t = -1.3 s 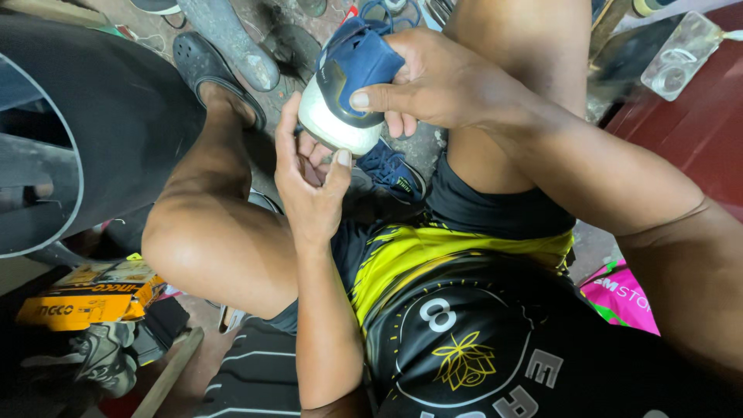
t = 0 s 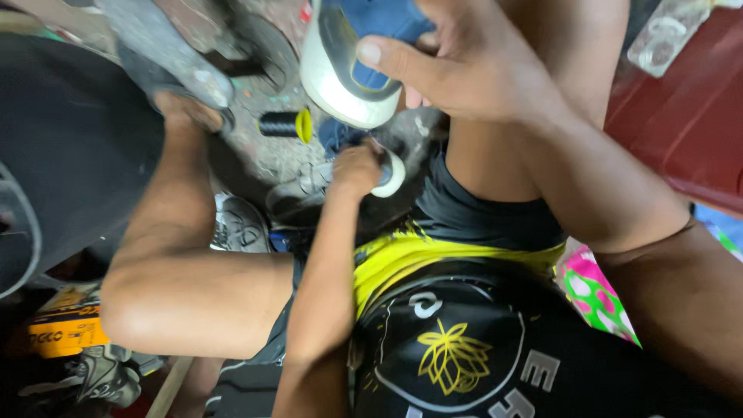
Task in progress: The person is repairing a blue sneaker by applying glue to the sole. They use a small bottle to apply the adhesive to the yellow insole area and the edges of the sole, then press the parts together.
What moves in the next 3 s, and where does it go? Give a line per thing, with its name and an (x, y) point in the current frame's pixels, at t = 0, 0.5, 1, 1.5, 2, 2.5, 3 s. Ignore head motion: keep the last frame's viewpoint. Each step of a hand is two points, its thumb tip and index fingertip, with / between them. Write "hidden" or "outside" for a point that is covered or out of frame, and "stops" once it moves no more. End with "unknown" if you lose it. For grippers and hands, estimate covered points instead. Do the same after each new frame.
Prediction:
blue sneaker with white sole: (360, 58) (299, 20) (299, 74) (295, 224) (358, 180) outside hidden
blue sneaker with white sole: (369, 160) (332, 235) (303, 288) (448, 357) (539, 333) outside hidden
left hand: (374, 158)/(370, 153) (225, 154)/(234, 133) (115, 232)/(129, 201) (391, 314)/(346, 271) (304, 242)/(261, 253) (236, 160)/(192, 136) unknown
right hand: (368, 51)/(361, 16) (338, 38)/outside (349, 192)/(261, 62) (372, 258)/(322, 228) (421, 311)/(347, 200) outside outside

